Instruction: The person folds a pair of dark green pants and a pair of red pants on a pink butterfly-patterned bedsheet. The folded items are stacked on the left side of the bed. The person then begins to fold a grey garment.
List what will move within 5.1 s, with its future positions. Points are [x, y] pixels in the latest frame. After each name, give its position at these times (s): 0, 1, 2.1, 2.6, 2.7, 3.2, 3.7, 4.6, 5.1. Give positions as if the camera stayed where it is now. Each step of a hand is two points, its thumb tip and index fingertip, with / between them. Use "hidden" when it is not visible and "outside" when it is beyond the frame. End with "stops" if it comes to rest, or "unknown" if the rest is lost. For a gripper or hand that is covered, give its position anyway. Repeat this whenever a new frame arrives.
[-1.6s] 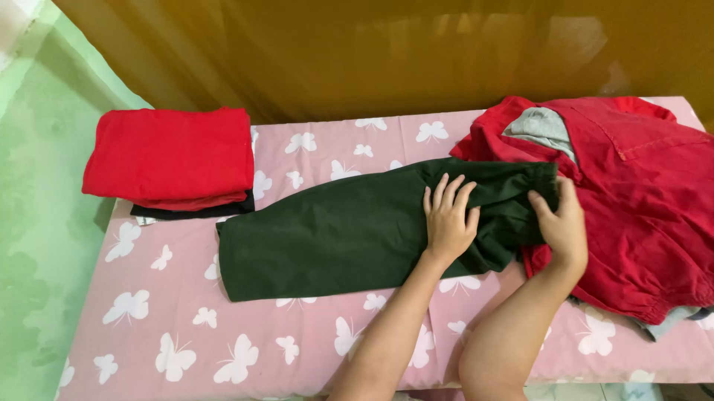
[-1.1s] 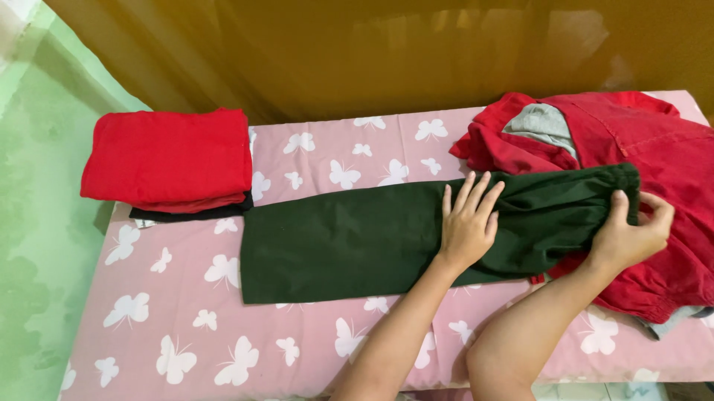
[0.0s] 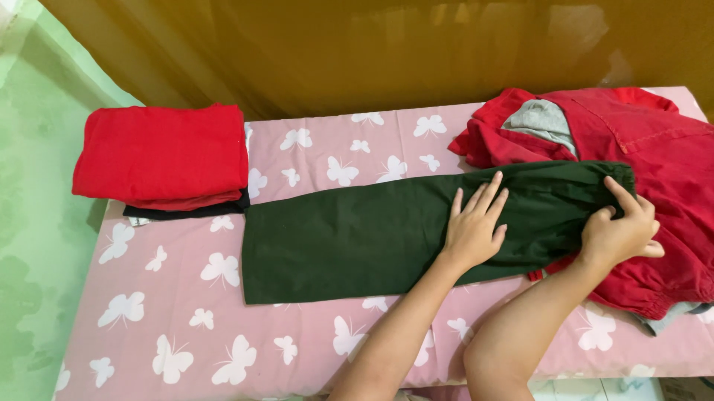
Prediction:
dark green pants: [435, 232] [432, 237] [424, 235] [416, 236] [415, 237] [417, 239] [409, 245] [440, 233] [424, 244]
left hand: [504, 229]/[506, 191] [414, 202]/[412, 188] [242, 232]/[228, 230] [240, 230]/[235, 219] [244, 231]/[234, 216] [244, 234]/[238, 220] [229, 225]/[228, 215] [286, 213]/[296, 214] [222, 231]/[257, 225]
right hand: [611, 215]/[610, 177] [462, 185]/[455, 172] [283, 248]/[276, 230] [277, 247]/[272, 225] [275, 246]/[272, 224] [273, 244]/[268, 223] [258, 245]/[252, 225] [324, 214]/[322, 190] [281, 225]/[276, 204]

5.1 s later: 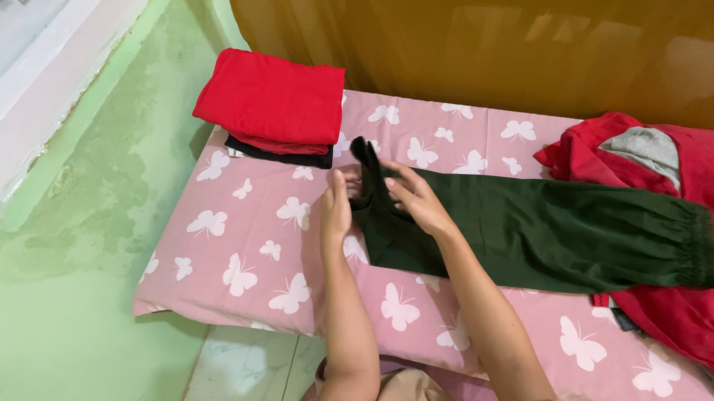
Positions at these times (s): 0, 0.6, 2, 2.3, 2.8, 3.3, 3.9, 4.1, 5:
dark green pants: [524, 232] [519, 240] [523, 223] [518, 228] [513, 229] [513, 225] [512, 202] [514, 191] [515, 171]
left hand: [340, 171]/[363, 177] [357, 205]/[350, 193] [482, 263]/[474, 244] [451, 185]/[445, 177] [431, 178]/[431, 172] [427, 173]/[426, 168] [412, 145]/[411, 142] [416, 138]/[414, 136] [466, 156]/[467, 147]
right hand: [388, 181]/[384, 163] [393, 212]/[382, 210] [496, 257]/[493, 247] [512, 199]/[511, 187] [527, 193]/[526, 183] [540, 198]/[539, 189] [555, 167]/[555, 156] [560, 154]/[559, 147] [565, 149]/[570, 148]

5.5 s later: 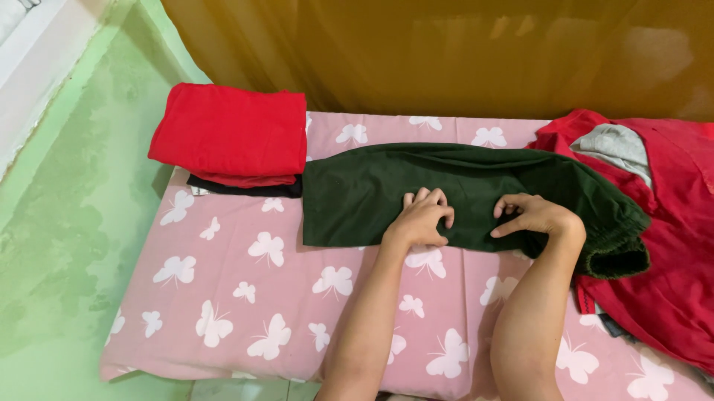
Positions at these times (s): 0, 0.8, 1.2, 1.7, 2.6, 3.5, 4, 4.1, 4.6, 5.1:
dark green pants: [476, 197] [477, 190] [475, 190] [474, 188] [468, 195] [468, 188] [466, 182] [466, 182] stops
left hand: [446, 244]/[445, 229] [417, 198]/[416, 193] [402, 186]/[398, 189] [413, 222]/[411, 214] [376, 227]/[374, 217] [355, 164]/[353, 162] [375, 166]/[364, 145] [365, 161]/[355, 146] [313, 196]/[296, 194] [310, 198]/[296, 182]
right hand: [490, 237]/[496, 217] [516, 194]/[518, 183] [516, 196]/[521, 185] [483, 231]/[487, 213] [501, 215]/[510, 210] [507, 164]/[520, 138] [470, 192]/[502, 139] [472, 188]/[496, 140] [401, 195]/[395, 188] [364, 235]/[367, 232]

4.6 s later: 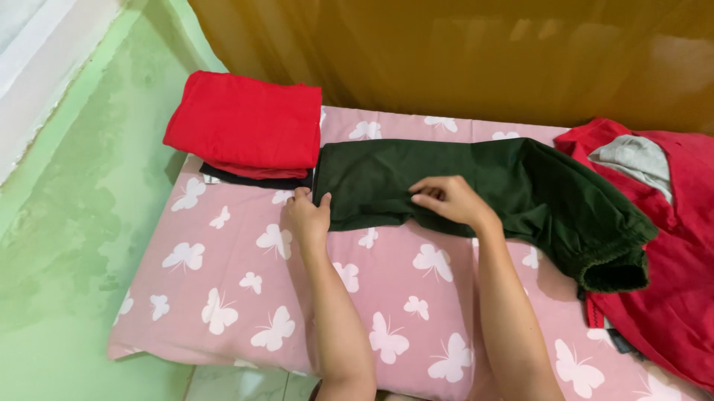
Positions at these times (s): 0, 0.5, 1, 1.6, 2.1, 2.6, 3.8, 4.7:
dark green pants: [482, 189] [479, 190] [477, 194] [447, 211] [467, 213] [476, 212] [489, 220] [435, 216]
left hand: [326, 195]/[309, 192] [323, 196]/[310, 179] [324, 196]/[317, 159] [299, 208]/[292, 163] [391, 207]/[398, 169] [359, 185]/[349, 171] [393, 222]/[396, 173] [345, 210]/[334, 163]
right hand: [416, 200]/[411, 192] [376, 238]/[380, 236] [353, 221]/[351, 184] [344, 220]/[335, 187] [417, 166]/[432, 143] [407, 212]/[402, 177] [478, 205]/[473, 179] [373, 242]/[372, 190]

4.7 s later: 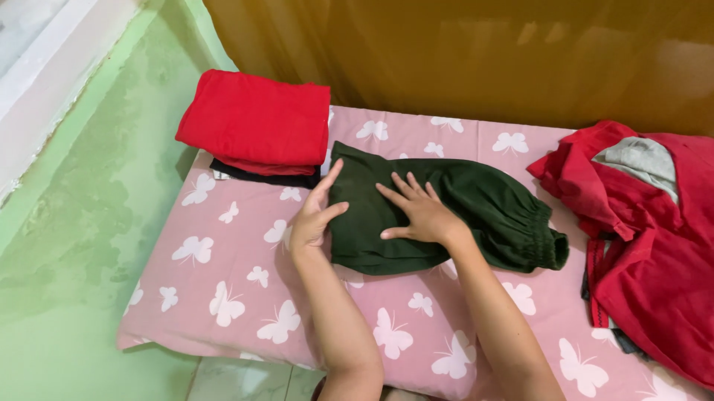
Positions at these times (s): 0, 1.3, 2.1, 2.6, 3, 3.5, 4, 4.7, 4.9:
dark green pants: [441, 214] [420, 223] stops
left hand: [352, 207]/[341, 161] [460, 193]/[465, 175] [476, 224]/[472, 219] [476, 234]/[440, 232] [462, 226]/[420, 220] [459, 200]/[449, 208] [465, 226]/[482, 203] [495, 206]/[494, 199] [496, 206]/[494, 188]
right hand: [379, 239]/[378, 188] [508, 207]/[512, 187] [535, 206]/[527, 205] [525, 244]/[508, 221] [523, 235]/[516, 226] [532, 214]/[527, 201] [523, 196]/[516, 180] [517, 204]/[537, 161] [518, 214]/[522, 162]

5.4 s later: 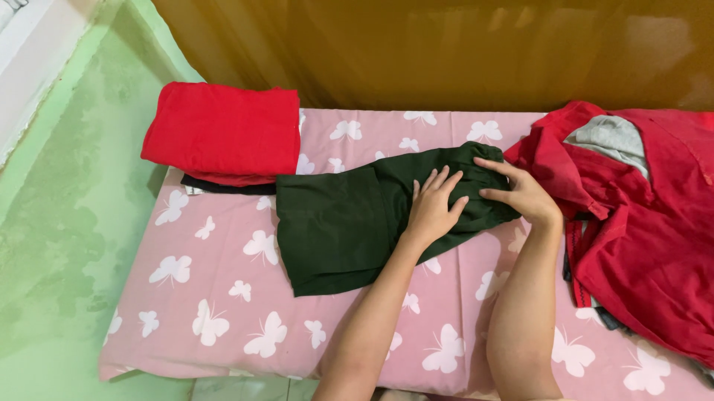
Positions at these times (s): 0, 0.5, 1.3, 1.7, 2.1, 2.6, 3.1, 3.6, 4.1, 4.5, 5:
dark green pants: [395, 216] [421, 210] [373, 218] [369, 213] [363, 212] [362, 214] [361, 215] [360, 216] [362, 216] [358, 216] [352, 193]
left hand: [466, 198]/[462, 172] [472, 197]/[469, 174] [388, 180]/[374, 166] [339, 201]/[314, 179] [307, 203]/[280, 180] [366, 211]/[354, 214] [337, 217]/[327, 230] [328, 230]/[297, 205] [330, 216]/[307, 218] [327, 217]/[284, 177] [323, 214]/[306, 165]
right hand: [476, 195]/[475, 155] [525, 191]/[524, 155] [403, 178]/[375, 162] [419, 155]/[397, 152] [429, 161]/[418, 154] [399, 228]/[392, 180] [399, 248]/[382, 192] [413, 214]/[418, 189] [408, 210]/[401, 182] [401, 217]/[380, 175] [407, 196]/[379, 148]

